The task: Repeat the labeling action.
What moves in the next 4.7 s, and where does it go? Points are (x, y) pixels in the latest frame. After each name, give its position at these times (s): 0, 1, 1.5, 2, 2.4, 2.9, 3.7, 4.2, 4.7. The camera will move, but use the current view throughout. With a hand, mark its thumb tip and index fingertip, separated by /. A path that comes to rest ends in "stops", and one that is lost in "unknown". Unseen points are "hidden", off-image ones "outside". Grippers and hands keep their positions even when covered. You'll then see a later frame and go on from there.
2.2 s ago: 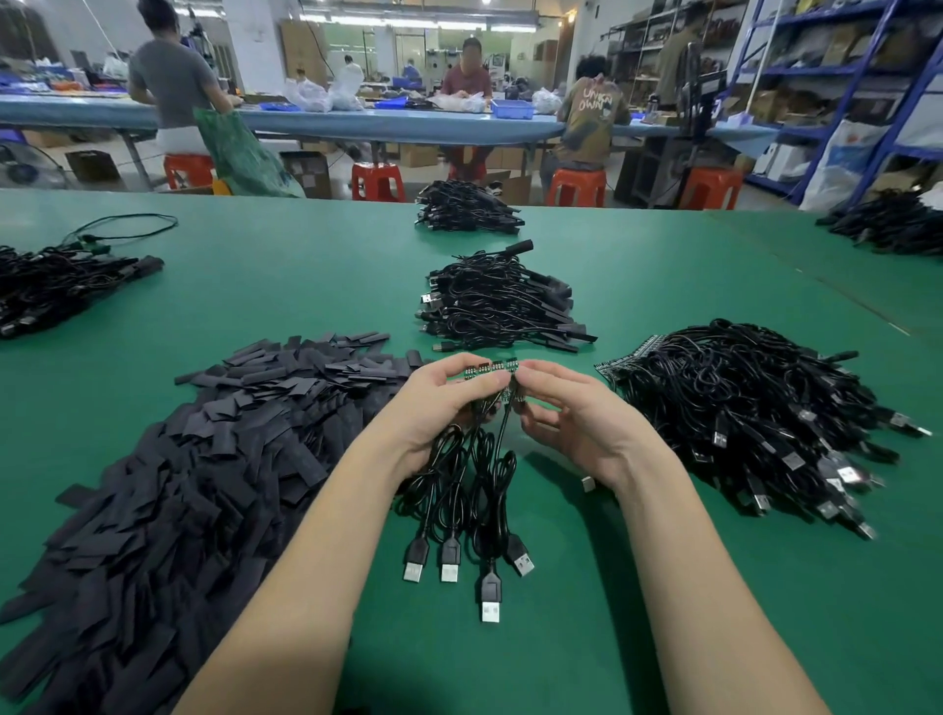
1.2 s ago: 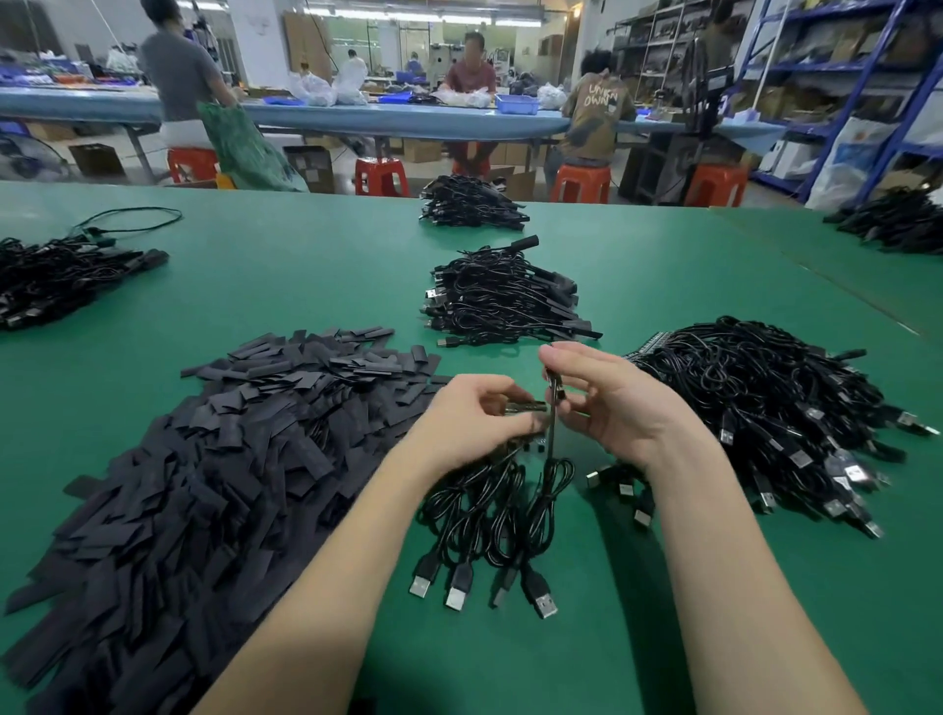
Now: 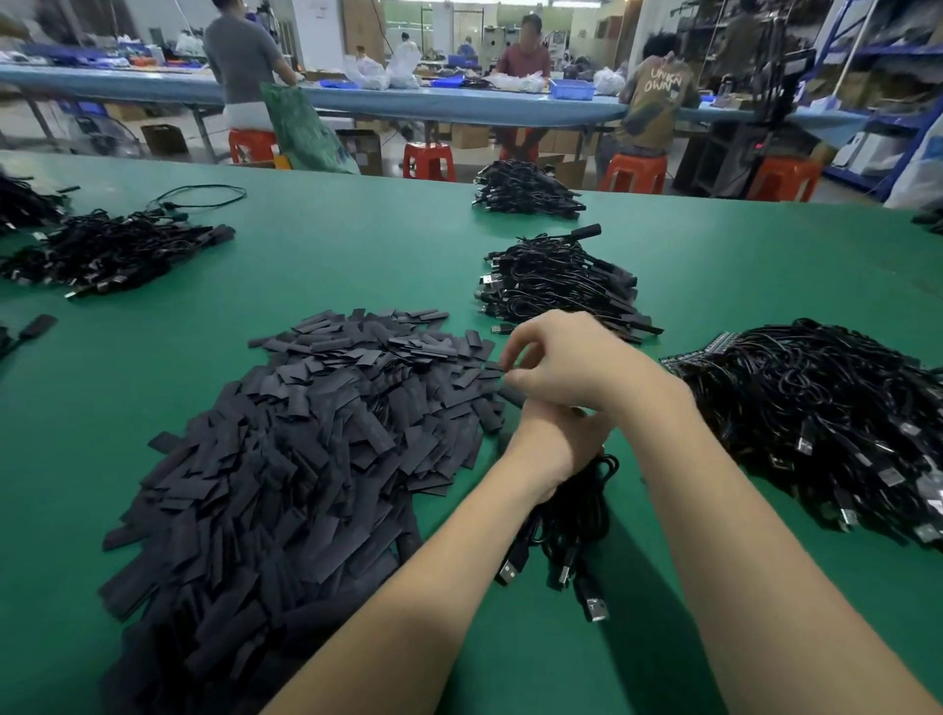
coiled black USB cable: (563, 516) (567, 504) (570, 498) (551, 489) (550, 492) (542, 477) (529, 455) (540, 449) (540, 446)
coiled black USB cable: (536, 528) (539, 518) (541, 513) (515, 510) stops
coiled black USB cable: (589, 509) (589, 507) (589, 506) (563, 530) stops
flat black heat-shrink sleeve: hidden (460, 396) (554, 371) (670, 339) (669, 342) (667, 349) (638, 360) stops
right hand: (508, 376)/(498, 375) (482, 393)/(469, 390) (620, 345)/(654, 356) (661, 344)/(658, 331) (660, 340)/(658, 336) (654, 352)/(659, 342) (627, 368)/(626, 348) (643, 349)/(632, 347) (635, 346)/(628, 344)

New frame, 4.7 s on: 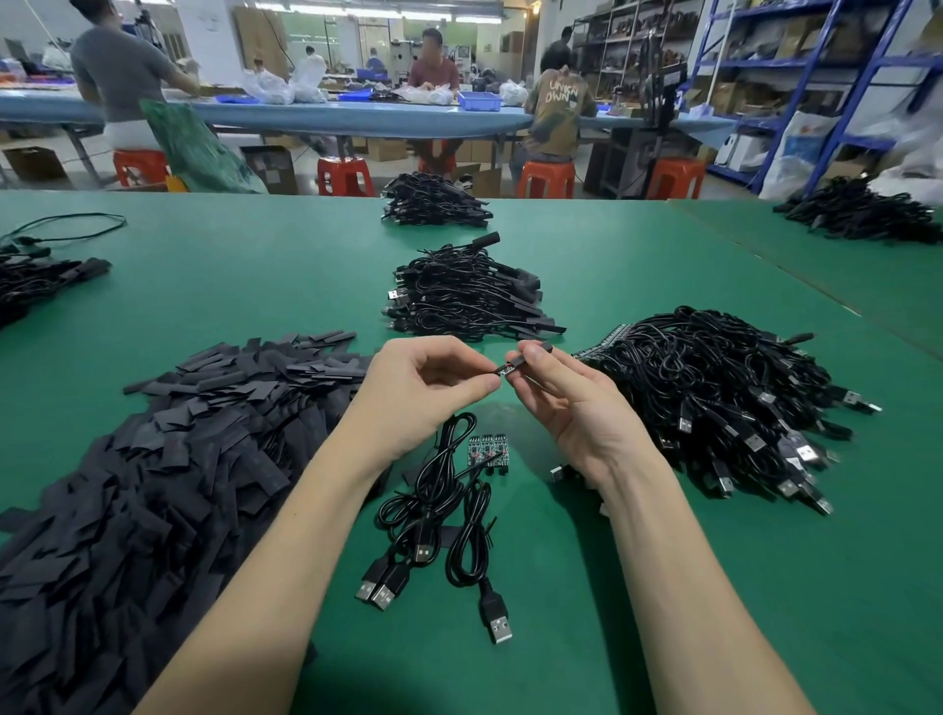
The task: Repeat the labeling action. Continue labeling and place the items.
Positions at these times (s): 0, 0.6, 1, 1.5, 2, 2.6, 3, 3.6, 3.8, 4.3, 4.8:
coiled black USB cable: (443, 461) (444, 465) (445, 467) (456, 458) (468, 463) (473, 451) (499, 390) (482, 283) (476, 299) hidden hidden
coiled black USB cable: (414, 531) (414, 531) (414, 531) (414, 531) (414, 531) (414, 531) (414, 531) (414, 531) (414, 531) (414, 531) (425, 504)
coiled black USB cable: (469, 543) (469, 543) (469, 543) (469, 543) (469, 543) (469, 543) (469, 543) (469, 543) (469, 543) (469, 543) (462, 511)
flat black heat-shrink sleeve: (526, 358) (519, 360) (515, 361) (501, 351) (501, 358) (509, 352) (558, 315) hidden hidden hidden hidden
left hand: (496, 385)/(495, 374) (496, 387)/(493, 373) (498, 391)/(492, 375) (492, 373)/(485, 365) (500, 374)/(493, 366) (502, 379)/(496, 367) (506, 406)/(494, 383) (461, 294)/(468, 290) (454, 307)/(458, 309) (464, 366)/(467, 366) (484, 390)/(476, 387)
right hand: (524, 351)/(517, 350) (515, 355)/(504, 355) (514, 357)/(498, 355) (502, 343)/(511, 320) (508, 343)/(512, 322) (515, 337)/(523, 316) (589, 317)/(591, 313) (494, 378)/(489, 399) (492, 381)/(488, 401) (502, 406)/(506, 418) (490, 403)/(500, 386)

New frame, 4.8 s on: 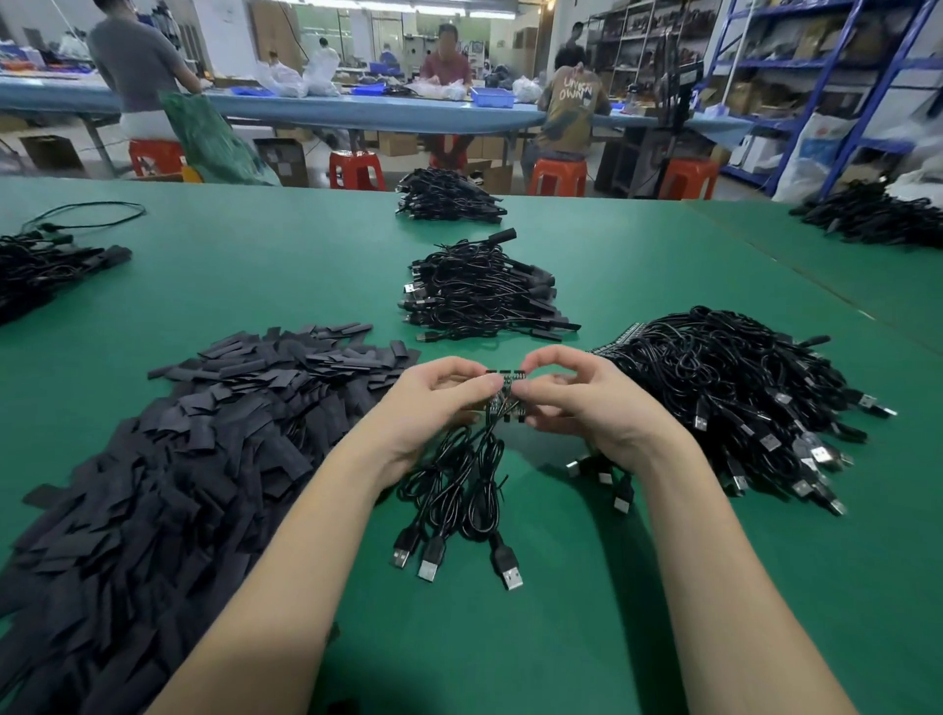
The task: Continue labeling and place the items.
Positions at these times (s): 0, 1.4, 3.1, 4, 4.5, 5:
coiled black USB cable: (446, 489) (463, 494) (468, 510) (459, 506) stops
coiled black USB cable: (420, 486) (469, 528) (459, 533) stops
coiled black USB cable: (482, 498) (497, 514) stops
flat black heat-shrink sleeve: hidden hidden (396, 374) (549, 362) (541, 354) (551, 353)
left hand: (503, 382)/(494, 380) (518, 378)/(516, 375) (498, 411)/(499, 393) (508, 395)/(512, 387) (497, 387)/(510, 379) (498, 383)/(511, 375)
right hand: (508, 395)/(518, 378) (512, 359)/(525, 352) (397, 380)/(399, 370) (541, 372)/(555, 363) (522, 365)/(527, 350) (543, 356)/(540, 341)

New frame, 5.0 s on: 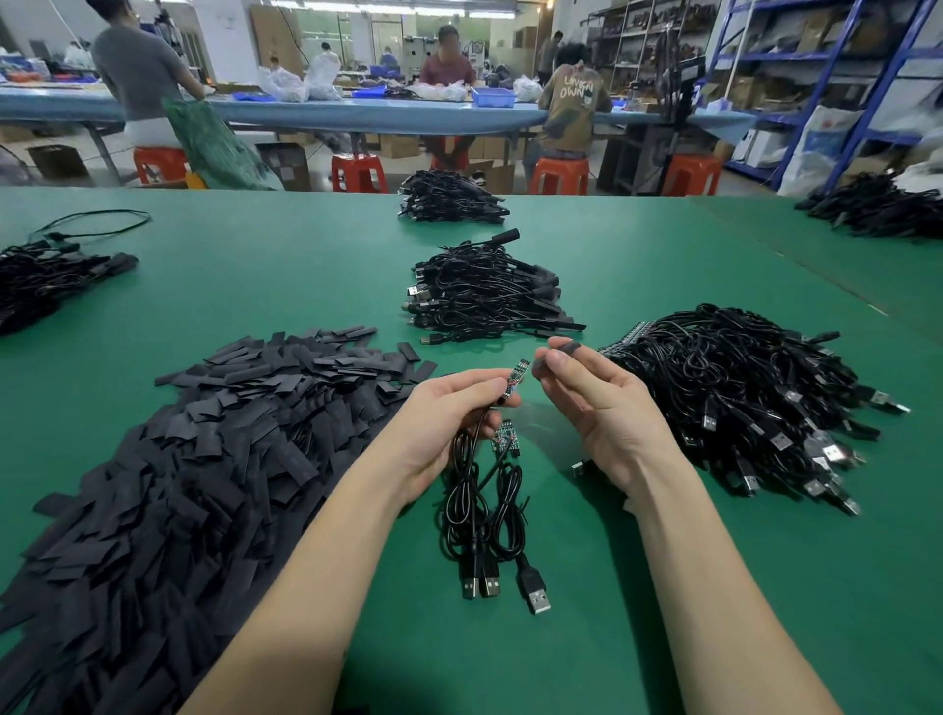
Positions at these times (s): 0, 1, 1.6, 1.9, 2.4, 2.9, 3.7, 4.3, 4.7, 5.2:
coiled black USB cable: (464, 509) (460, 509) (461, 504) (460, 494) (459, 480) (459, 479) (464, 479) (464, 478) (464, 476) (509, 418)
flat black heat-shrink sleeve: (557, 355) (559, 368) (548, 366) (540, 366) (547, 368) (538, 367) (536, 361) (527, 361) (522, 360) (573, 347)
left hand: (504, 385)/(517, 378) (503, 392)/(512, 381) (506, 389)/(496, 379) (510, 380)/(500, 376) (513, 392)/(510, 385) (511, 398)/(509, 390) (517, 388)/(508, 380) (512, 381)/(505, 375) (510, 386)/(508, 377) (529, 422)/(505, 384)
right hand: (549, 358)/(546, 343) (551, 376)/(548, 356) (541, 373)/(541, 353) (533, 374)/(529, 358) (544, 370)/(538, 360) (535, 363)/(525, 365) (530, 361)/(518, 357) (528, 356)/(525, 337) (524, 356)/(528, 335) (576, 337)/(583, 328)

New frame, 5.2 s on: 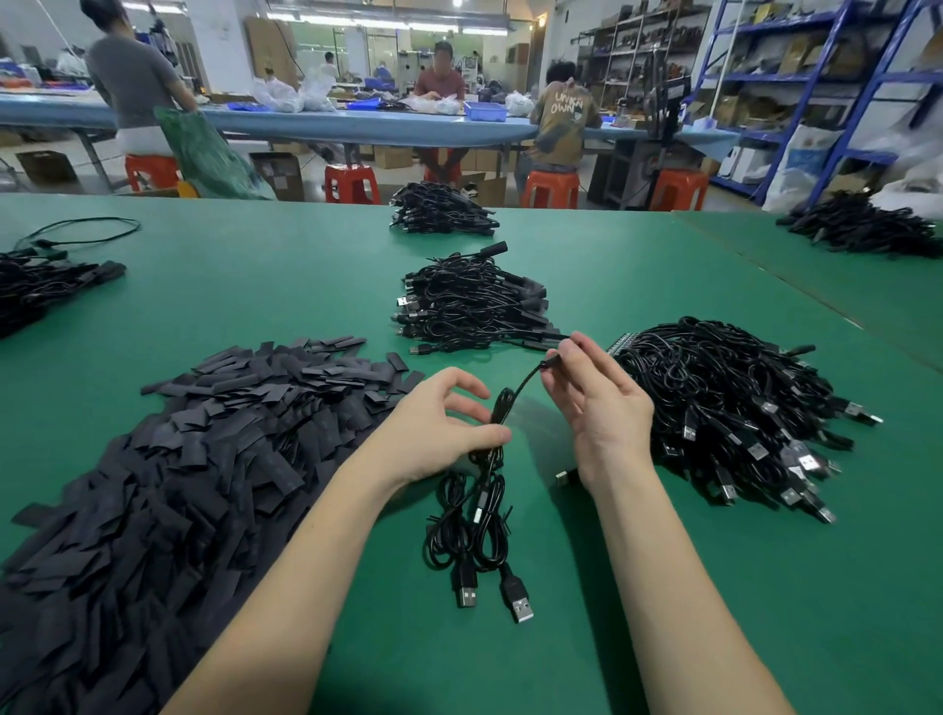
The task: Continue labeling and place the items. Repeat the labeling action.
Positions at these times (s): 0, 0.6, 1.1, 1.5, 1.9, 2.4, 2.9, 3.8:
coiled black USB cable: (494, 427) (476, 413) (485, 349) (480, 271) (475, 295) hidden hidden hidden
coiled black USB cable: (448, 540) (448, 540) (448, 540) (448, 540) (448, 540) (448, 540) (448, 540) (465, 513)
coiled black USB cable: (491, 531) (491, 531) (491, 531) (491, 531) (491, 531) (491, 531) (491, 534) (509, 511)
flat black heat-shrink sleeve: (557, 358) (498, 368) (558, 367) hidden hidden hidden hidden hidden
left hand: (513, 432)/(490, 394) (490, 380)/(485, 378) (472, 342)/(485, 338) (458, 261)/(480, 258) (452, 294)/(467, 284) (477, 383)/(485, 380) (481, 376)/(486, 378) (506, 400)/(508, 397)
right hand: (559, 349)/(566, 340) (525, 346)/(532, 346) (501, 376)/(493, 416) (491, 380)/(490, 417) (488, 384)/(489, 416) (500, 409)/(487, 408) (480, 463)/(493, 424) (505, 392)/(499, 389)

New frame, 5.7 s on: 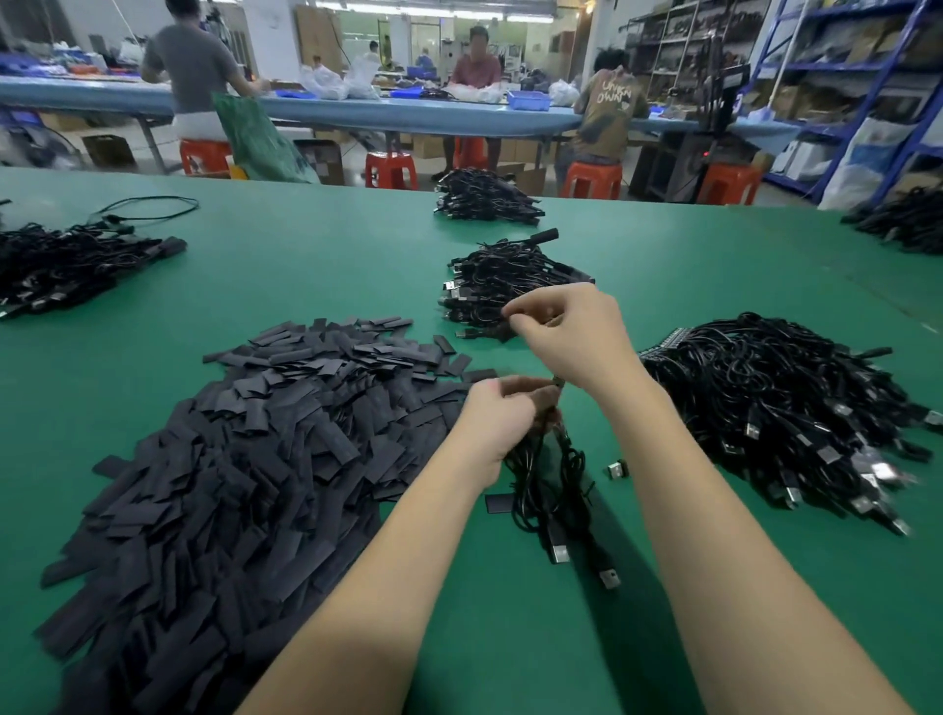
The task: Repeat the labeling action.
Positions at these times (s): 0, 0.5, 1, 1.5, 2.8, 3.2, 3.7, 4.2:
coiled black USB cable: (530, 486) (543, 473) (533, 488) (527, 494) (523, 466) (543, 471) (548, 473) (553, 473)
flat black heat-shrink sleeve: (507, 327) (553, 336) (605, 346) (599, 352) (609, 356) (601, 357) (594, 357) (578, 362)
left hand: (551, 396)/(555, 392) (552, 375)/(560, 367) (561, 384)/(564, 383) (562, 391)/(566, 388) (572, 390)/(574, 378) (586, 390)/(580, 376) (583, 384)/(573, 371) (581, 385)/(568, 379)
right hand: (518, 316)/(501, 316) (564, 374)/(559, 360) (609, 350)/(599, 337) (600, 355)/(593, 342) (600, 360)/(594, 355) (594, 362)/(583, 356) (581, 362)/(569, 360) (585, 351)/(588, 336)

